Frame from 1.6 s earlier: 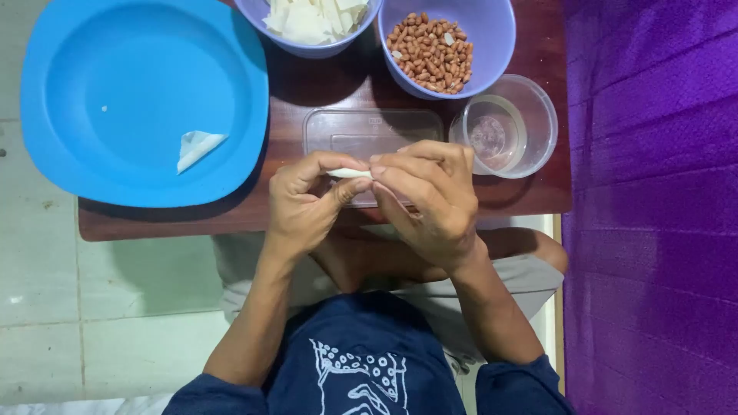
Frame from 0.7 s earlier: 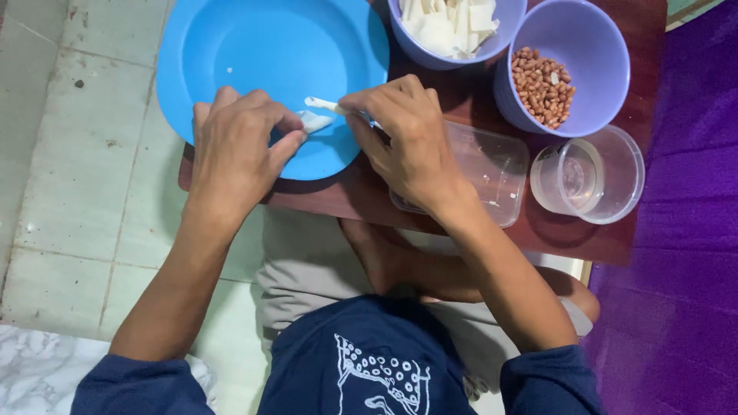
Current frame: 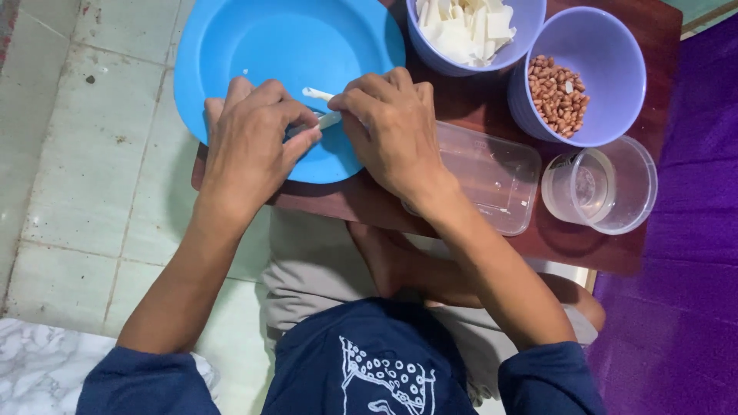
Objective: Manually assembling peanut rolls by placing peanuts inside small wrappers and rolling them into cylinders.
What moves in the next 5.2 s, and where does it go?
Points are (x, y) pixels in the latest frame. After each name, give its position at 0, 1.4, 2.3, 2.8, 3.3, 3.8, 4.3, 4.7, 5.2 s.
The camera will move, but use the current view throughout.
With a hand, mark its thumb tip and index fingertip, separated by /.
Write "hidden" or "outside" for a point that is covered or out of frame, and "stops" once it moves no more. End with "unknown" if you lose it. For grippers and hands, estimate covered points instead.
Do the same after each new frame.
small white pastry wrapper: (325, 96) (312, 126) (318, 123) (310, 124) (312, 127) (308, 124) (305, 121) (312, 122) (322, 91)
small white pastry wrapper: (326, 120) (303, 134) (315, 134) (309, 137) (309, 137) (309, 137) (304, 130) (313, 132) (323, 136)
left hand: (315, 133)/(310, 124) (312, 134)/(304, 119) (310, 137)/(301, 127) (295, 116)/(292, 110) (292, 133)/(296, 123) (289, 121)/(287, 112) (291, 130)/(290, 111) (302, 134)/(295, 124) (312, 134)/(309, 126)
right hand: (345, 111)/(334, 106) (325, 123)/(324, 126) (322, 124)/(317, 115) (339, 119)/(317, 110) (312, 122)/(301, 100) (341, 118)/(309, 91) (323, 114)/(299, 94) (327, 123)/(300, 81) (343, 102)/(318, 61)

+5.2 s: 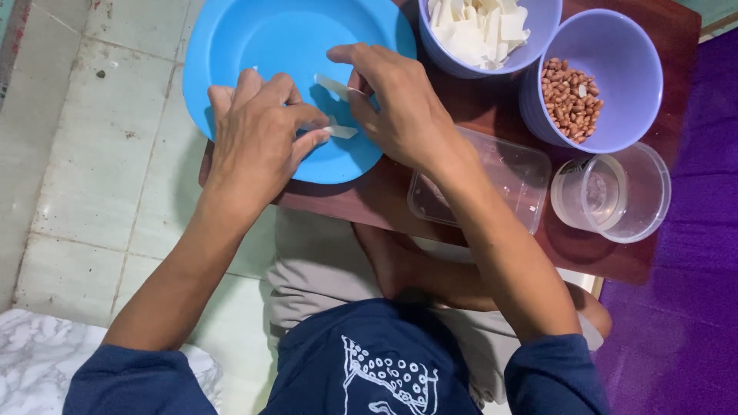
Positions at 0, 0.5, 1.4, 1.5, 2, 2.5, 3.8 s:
small white pastry wrapper: (336, 86) (474, 166) (503, 179) stops
small white pastry wrapper: (334, 131) (422, 175) (500, 217) (494, 212) (471, 200) (475, 206) (472, 200)
left hand: (324, 130)/(321, 122) (405, 176)/(404, 165) (491, 225)/(499, 214) (498, 222)/(490, 213) (467, 214)/(459, 213) (459, 211)/(458, 207) (463, 221)/(456, 217)
right hand: (356, 97)/(331, 56) (488, 184)/(492, 148) (506, 224)/(510, 201) (491, 218)/(498, 197) (474, 216)/(475, 206) (472, 225)/(478, 211) (472, 221)/(468, 216)

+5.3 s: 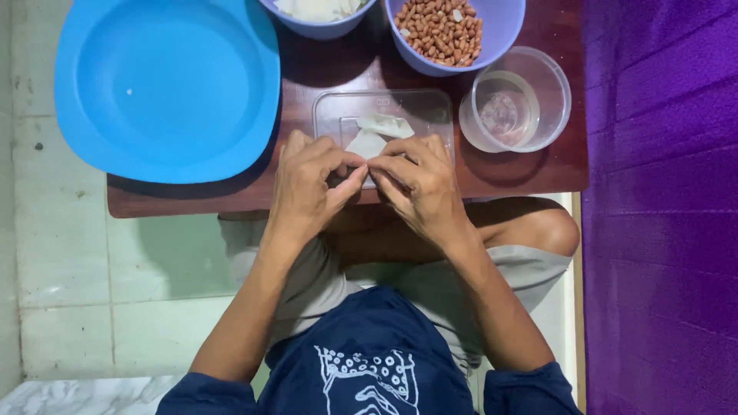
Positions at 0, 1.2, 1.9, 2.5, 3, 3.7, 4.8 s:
left hand: (367, 170)/(362, 167) (369, 162)/(367, 162) (369, 164)/(365, 162) (369, 157)/(364, 156) (371, 155)/(363, 154) (363, 147)/(357, 144) (375, 122)/(372, 106)
right hand: (373, 168)/(369, 165) (380, 160)/(378, 159) (376, 160)/(377, 158) (376, 153)/(375, 149) (376, 157)/(374, 152) (371, 144)/(373, 142) (379, 155)/(382, 153)

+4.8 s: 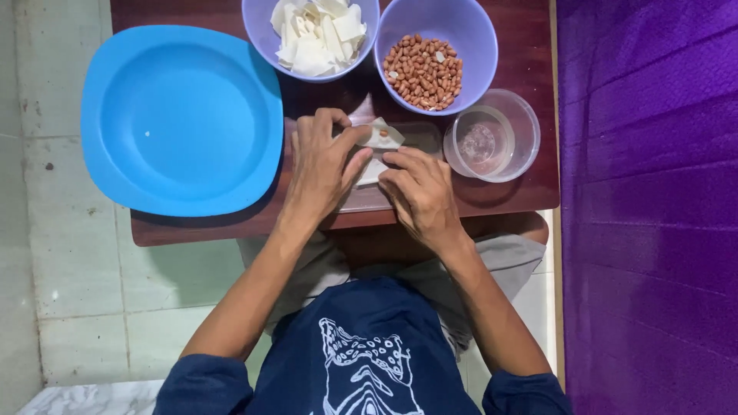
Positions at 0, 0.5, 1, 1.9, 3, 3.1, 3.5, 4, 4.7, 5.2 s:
small white pastry wrapper: (372, 172) (370, 169) (369, 164) (367, 162) (393, 173) (400, 176) (425, 172) (448, 162) (458, 173) (453, 171)
left hand: (372, 150)/(368, 136) (366, 177)/(367, 158) (368, 172)/(365, 174) (360, 162)/(365, 161) (405, 185)/(399, 173) (413, 191)/(404, 177) (433, 179)/(427, 175) (455, 159)/(450, 164) (458, 168)/(458, 176) (459, 176)/(454, 175)
right hand: (376, 180)/(379, 178) (371, 179)/(374, 178) (374, 172)/(375, 172) (369, 163)/(372, 166) (415, 181)/(405, 171) (410, 189)/(411, 174) (491, 162)/(481, 157) (533, 147)/(493, 154) (477, 173)/(471, 178) (464, 191)/(484, 158)

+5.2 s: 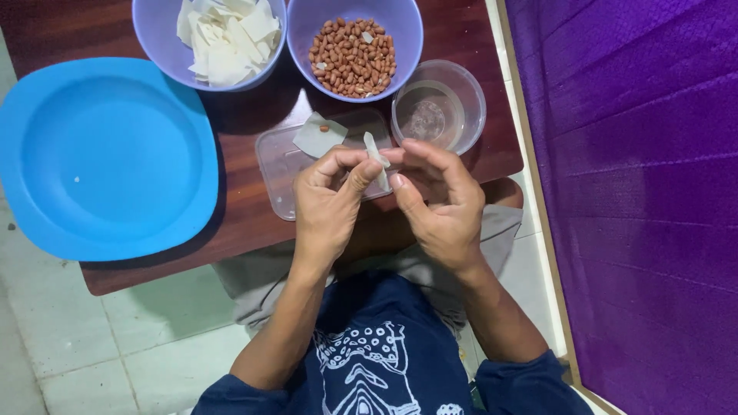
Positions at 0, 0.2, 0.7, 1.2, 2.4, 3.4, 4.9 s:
small white pastry wrapper: (319, 135) (319, 135) (319, 135) (319, 135) (319, 135) (319, 135) (322, 152)
small white pastry wrapper: (376, 160) (364, 159) (350, 173) (339, 179) (149, 209) (158, 207) (158, 207)
left hand: (383, 163)/(381, 162) (370, 161)/(367, 159) (373, 179)/(361, 167) (358, 185)/(349, 173) (140, 215)/(125, 196) (122, 202)/(113, 185) (315, 178)/(316, 179)
right hand: (391, 178)/(403, 140) (382, 185)/(404, 146) (364, 190)/(381, 158) (360, 191)/(372, 161) (158, 195)/(73, 182) (288, 170)/(256, 142) (324, 180)/(313, 148)

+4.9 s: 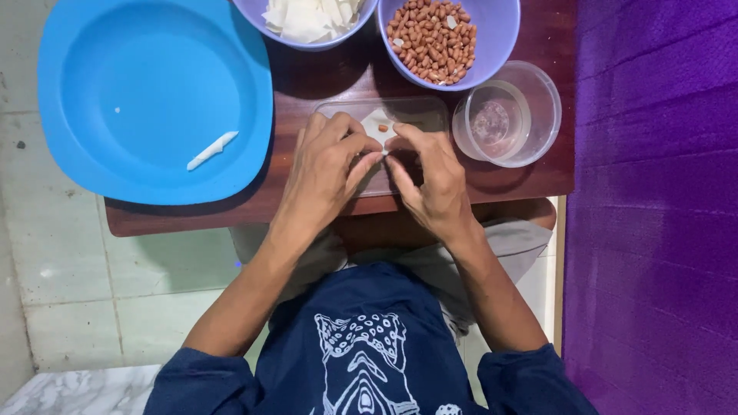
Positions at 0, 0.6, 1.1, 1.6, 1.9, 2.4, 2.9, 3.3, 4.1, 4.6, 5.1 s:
left hand: (380, 153)/(380, 155) (372, 168)/(375, 153) (372, 159)/(378, 152) (371, 156)/(376, 152) (377, 162)/(375, 156) (379, 158)/(378, 152) (378, 155)/(374, 156) (374, 157)/(374, 155) (375, 150)/(372, 154) (372, 153)/(368, 154) (376, 148)/(370, 150)
right hand: (390, 157)/(393, 122) (385, 136)/(382, 82) (392, 157)/(389, 107) (389, 164)/(381, 122) (385, 152)/(382, 115) (384, 154)/(390, 108) (386, 163)/(386, 131) (386, 151)/(384, 109) (386, 149)/(384, 109) (385, 146)/(378, 116) (385, 147)/(387, 108)

